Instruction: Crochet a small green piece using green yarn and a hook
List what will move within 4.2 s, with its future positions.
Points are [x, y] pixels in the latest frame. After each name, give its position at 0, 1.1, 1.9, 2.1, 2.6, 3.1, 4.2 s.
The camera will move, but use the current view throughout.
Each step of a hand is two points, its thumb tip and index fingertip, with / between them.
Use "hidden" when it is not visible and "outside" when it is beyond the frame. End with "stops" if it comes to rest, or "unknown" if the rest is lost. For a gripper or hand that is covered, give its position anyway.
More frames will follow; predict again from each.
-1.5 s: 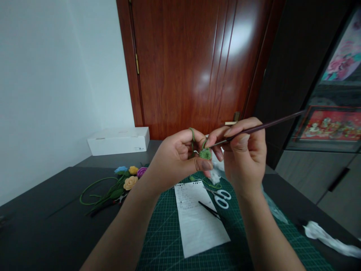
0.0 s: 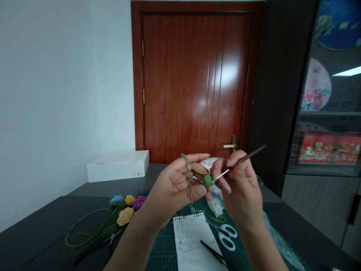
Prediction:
dark-handled crochet hook: [240, 162] [230, 162] [226, 164] [226, 162] [228, 163] [229, 172] [239, 163]
left hand: [211, 191]/[208, 162] [195, 163]/[196, 145] [210, 181]/[197, 149] [213, 185]/[198, 150] [213, 188]/[189, 144] [210, 187]/[169, 132] [210, 185]/[190, 143]
right hand: [239, 161]/[231, 168] [231, 158]/[224, 165] [228, 158]/[220, 166] [230, 156]/[223, 164] [231, 157]/[222, 166] [211, 178]/[212, 177] [231, 164]/[228, 167]

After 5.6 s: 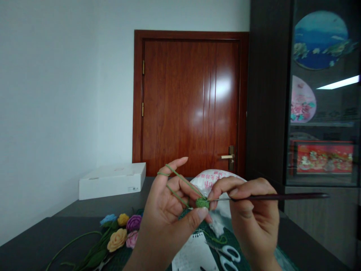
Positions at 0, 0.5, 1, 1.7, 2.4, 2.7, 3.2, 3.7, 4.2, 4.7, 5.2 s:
dark-handled crochet hook: [265, 197] [258, 236] [252, 244] [261, 218] [221, 185] [224, 188] [248, 194] [275, 215] [261, 239] [260, 230] [246, 206]
left hand: [211, 206]/[185, 160] [210, 201]/[183, 160] [214, 207]/[183, 163] [207, 203]/[182, 166] [203, 202]/[186, 167] [203, 201]/[184, 165] [200, 201]/[183, 167] [199, 199]/[185, 165] [199, 198]/[185, 162] [203, 197]/[178, 160] [203, 198]/[174, 162]
right hand: [243, 204]/[238, 201] [230, 230]/[228, 222] [243, 246]/[240, 236] [242, 214]/[241, 213] [223, 177]/[217, 194] [227, 176]/[220, 193] [245, 189]/[235, 200] [240, 209]/[235, 214] [220, 219]/[218, 225] [230, 221]/[226, 216] [232, 203]/[227, 207]

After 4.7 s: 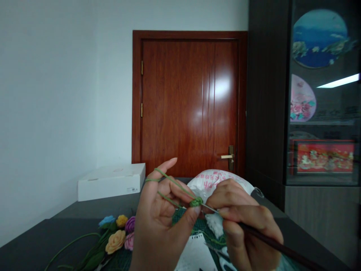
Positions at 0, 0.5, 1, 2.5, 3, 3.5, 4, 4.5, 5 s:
dark-handled crochet hook: [257, 234] [242, 208] [232, 239] [233, 224] [233, 228] [235, 225] [230, 232] [246, 228] [224, 188]
small green crochet piece with yarn: [196, 202] [193, 204] [192, 205] [190, 200] [191, 200] [194, 202] [203, 205] [193, 198] [193, 209]
left hand: [200, 199]/[174, 161] [199, 199]/[170, 163] [198, 202]/[168, 166] [198, 197]/[176, 167] [201, 202]/[174, 161] [200, 202]/[176, 161] [209, 206]/[161, 153] [199, 196]/[156, 148] [194, 207]/[169, 149]
right hand: [226, 224]/[222, 219] [228, 205]/[223, 209] [226, 240]/[220, 229] [209, 210]/[208, 209] [213, 213]/[214, 212] [213, 210]/[213, 208] [219, 218]/[214, 223] [222, 213]/[218, 212] [222, 179]/[220, 199]

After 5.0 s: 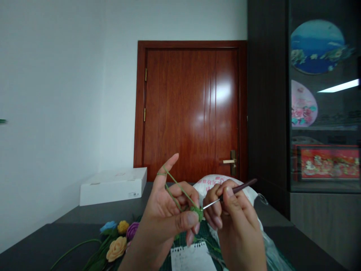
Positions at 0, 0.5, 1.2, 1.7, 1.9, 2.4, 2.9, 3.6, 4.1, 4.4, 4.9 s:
dark-handled crochet hook: [228, 194] [214, 194] [206, 196] [210, 195] [231, 227] [236, 195] [230, 195] [238, 191] [252, 242] [243, 250] [222, 232]
small green crochet piece with yarn: [197, 215] [195, 209] [190, 203] [191, 200] [198, 200] [200, 211] [200, 205] [198, 206] [198, 204] [201, 206] [202, 205]
left hand: [199, 213]/[173, 155] [196, 205]/[171, 156] [190, 196]/[158, 152] [191, 195]/[156, 152] [198, 197]/[158, 157] [202, 209]/[189, 165] [207, 203]/[179, 160] [205, 206]/[180, 164] [202, 203]/[181, 170] [201, 206]/[184, 177] [205, 205]/[179, 166]
right hand: [226, 185]/[224, 205] [209, 185]/[209, 202] [203, 188]/[196, 195] [205, 187]/[198, 196] [201, 211]/[201, 211] [234, 191]/[227, 198] [220, 193]/[214, 198] [234, 192]/[225, 194] [220, 225]/[216, 222] [221, 232]/[215, 230] [213, 222]/[209, 228]

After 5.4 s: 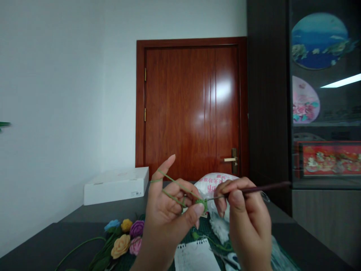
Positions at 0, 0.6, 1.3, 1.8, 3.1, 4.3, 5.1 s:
dark-handled crochet hook: [245, 191] [213, 192] [247, 200] [234, 193] [253, 232] [230, 198] [222, 190]
small green crochet piece with yarn: [202, 205] [194, 200] [204, 211] [202, 203] [200, 201] [201, 202] [201, 204]
left hand: [204, 200]/[170, 157] [195, 197]/[165, 153] [205, 208]/[194, 167] [207, 200]/[183, 161] [202, 201]/[176, 173] [203, 198]/[181, 162] [204, 202]/[192, 172]
right hand: [233, 189]/[224, 195] [211, 185]/[208, 199] [241, 198]/[232, 202] [220, 193]/[215, 197] [228, 218]/[226, 214] [214, 194]/[217, 201] [223, 185]/[214, 200]

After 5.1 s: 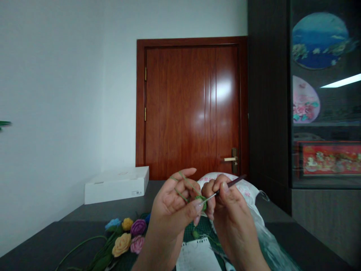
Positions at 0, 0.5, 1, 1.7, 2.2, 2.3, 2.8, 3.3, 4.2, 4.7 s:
dark-handled crochet hook: [223, 189] [229, 186] [221, 186] [227, 187] [244, 187] [256, 193] [240, 182] [264, 228] [257, 192] [248, 187]
small green crochet piece with yarn: [202, 202] [208, 200] [207, 204] [205, 200] [203, 198] [201, 197] [202, 200] [202, 199] [205, 199] [209, 201]
left hand: [206, 201]/[193, 171] [202, 191]/[197, 164] [210, 200]/[210, 178] [209, 202]/[200, 178] [202, 203]/[197, 176] [199, 202]/[198, 179] [200, 201]/[201, 186] [200, 203]/[202, 186] [210, 200]/[203, 181] [214, 202]/[192, 167]
right hand: [224, 184]/[215, 199] [223, 187]/[218, 191] [224, 184]/[217, 190] [231, 184]/[223, 189] [234, 188]/[228, 191] [237, 193]/[231, 194] [231, 183]/[223, 190] [224, 215]/[215, 208] [234, 189]/[228, 192] [239, 185]/[231, 191]

